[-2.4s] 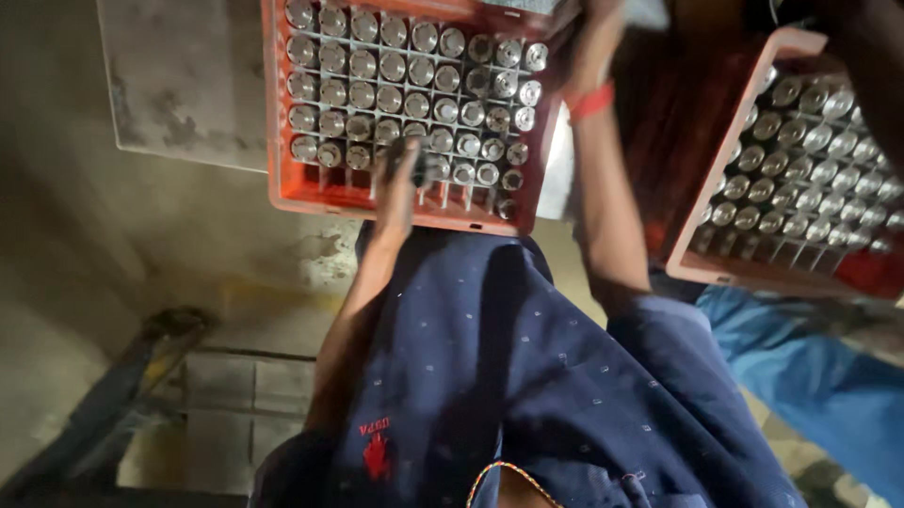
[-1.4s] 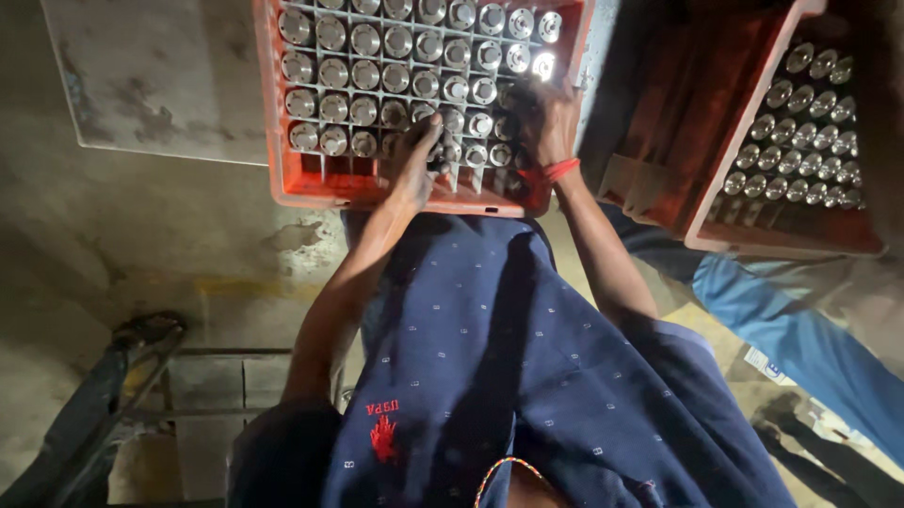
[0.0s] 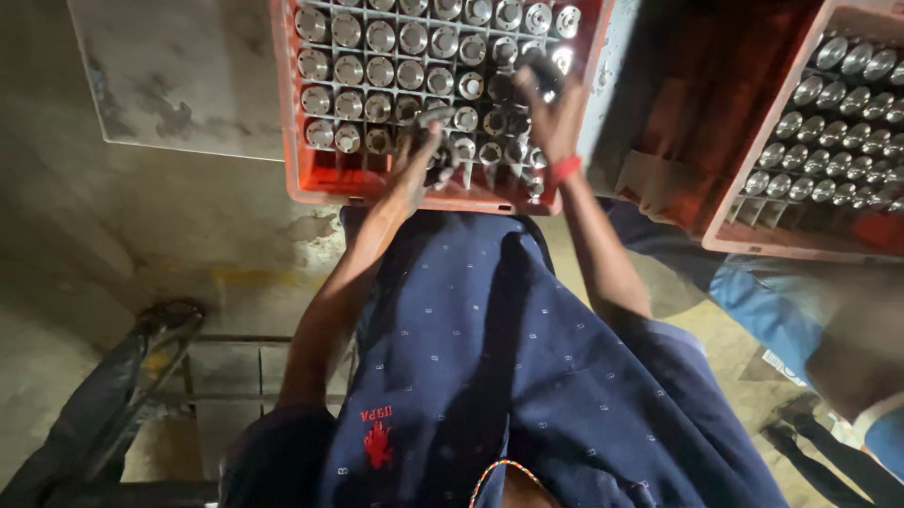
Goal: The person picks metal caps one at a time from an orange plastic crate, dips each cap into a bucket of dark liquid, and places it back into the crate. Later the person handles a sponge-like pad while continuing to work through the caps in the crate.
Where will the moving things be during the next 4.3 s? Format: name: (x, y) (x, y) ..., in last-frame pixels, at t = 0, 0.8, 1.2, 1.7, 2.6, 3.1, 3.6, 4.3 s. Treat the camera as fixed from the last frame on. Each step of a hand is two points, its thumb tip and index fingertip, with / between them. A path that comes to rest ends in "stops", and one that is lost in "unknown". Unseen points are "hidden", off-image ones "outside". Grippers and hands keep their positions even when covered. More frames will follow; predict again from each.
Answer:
handful of small dark inserts: (436, 158) (421, 153) (454, 155) (438, 165) (442, 150) (447, 145) (440, 148) (453, 157)
left hand: (437, 129)/(446, 117) (425, 121)/(431, 124) (455, 141)/(455, 113) (441, 144)/(449, 142) (431, 128)/(439, 122) (450, 123)/(457, 118) (445, 130)/(453, 119) (458, 150)/(457, 123)
right hand: (508, 77)/(520, 63) (539, 0)/outside (478, 136)/(481, 124) (547, 150)/(574, 128) (555, 96)/(568, 79) (548, 99)/(560, 77) (537, 92)/(550, 84) (468, 157)/(465, 147)

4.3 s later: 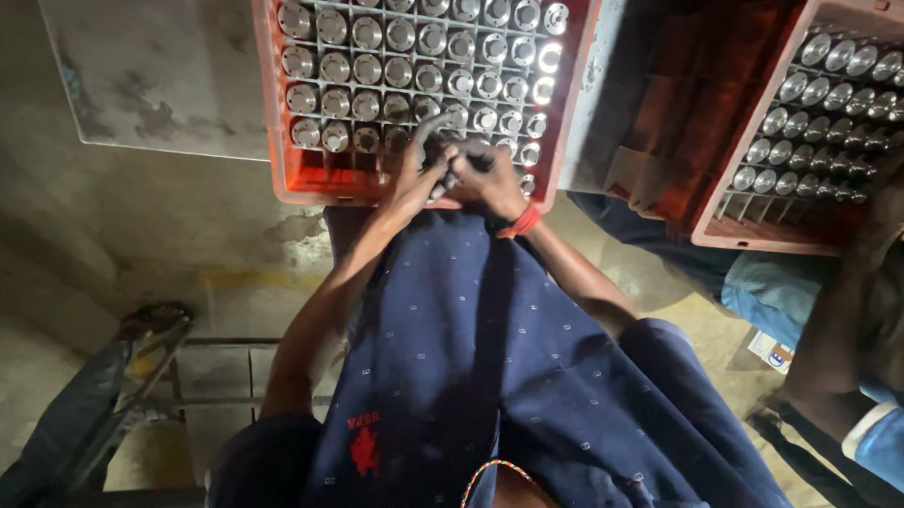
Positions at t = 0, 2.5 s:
left hand: (448, 148)/(447, 121) (274, 43)/(261, 68)
right hand: (458, 155)/(454, 145) outside

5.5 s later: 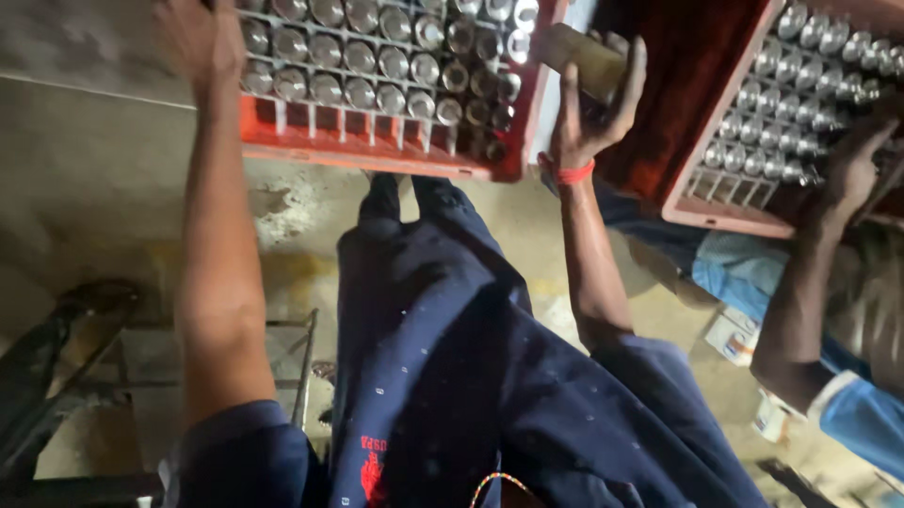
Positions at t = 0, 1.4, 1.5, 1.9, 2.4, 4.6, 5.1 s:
beige cylindrical pad: (583, 62) outside outside outside (544, 36) (493, 44) (445, 83)
right hand: (544, 74)/(580, 42) outside outside (548, 5)/outside (525, 44)/(575, 2) (465, 61)/(489, 25) (453, 98)/(469, 56)

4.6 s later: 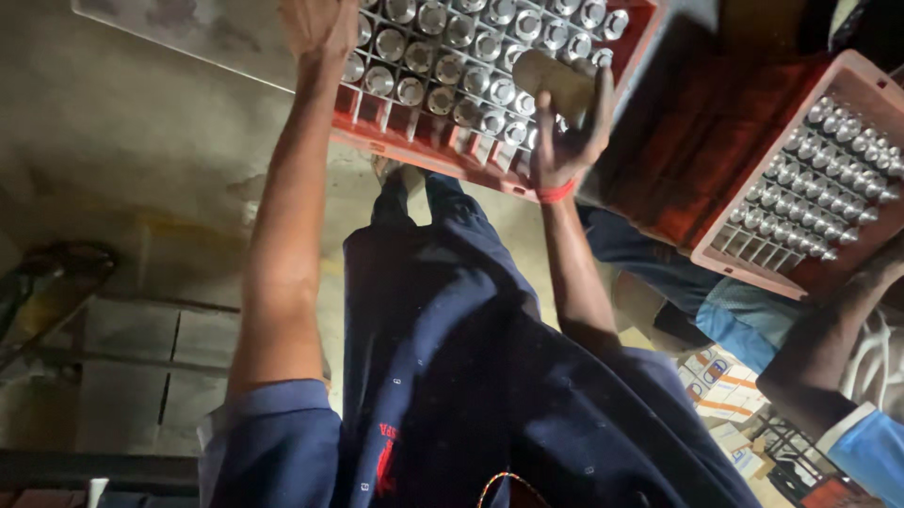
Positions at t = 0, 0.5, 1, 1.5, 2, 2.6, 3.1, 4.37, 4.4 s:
beige cylindrical pad: (554, 83) (496, 109) (533, 84) (580, 43) outside outside outside (447, 86) (456, 80)
right hand: (523, 93)/(555, 66) (500, 124)/(525, 89) (539, 87)/(582, 51) (547, 54)/(602, 21) (561, 10)/outside (507, 2)/outside (497, 13)/outside (455, 105)/(481, 68) (456, 103)/(482, 66)

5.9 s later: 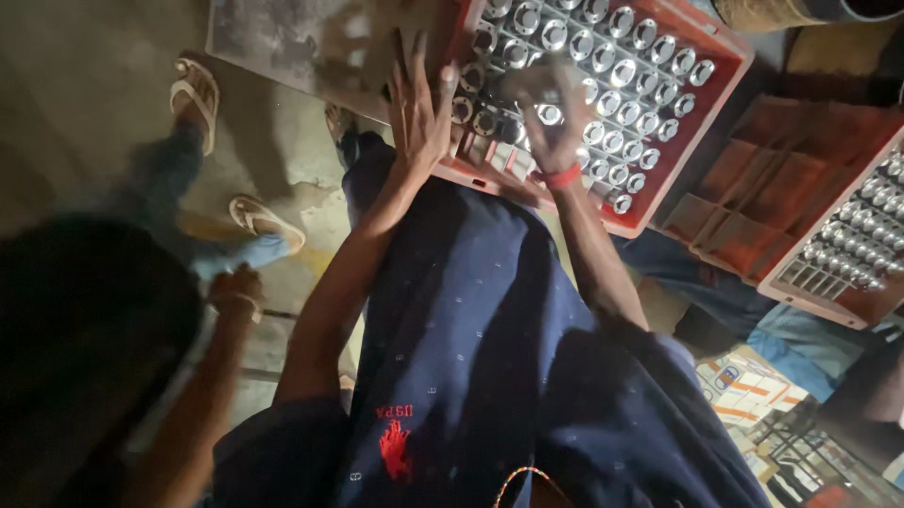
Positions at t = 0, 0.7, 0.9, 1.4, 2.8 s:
beige cylindrical pad: (534, 85) (529, 82) (522, 39) (523, 16) (557, 72)
left hand: (447, 70)/(419, 31) (439, 75)/(414, 43) (439, 75)/(413, 43) (452, 90)/(418, 39) (443, 82)/(414, 36)
right hand: (524, 96)/(561, 58) (505, 110)/(535, 76) (519, 55)/(553, 11) (519, 29)/outside (567, 69)/(617, 33)

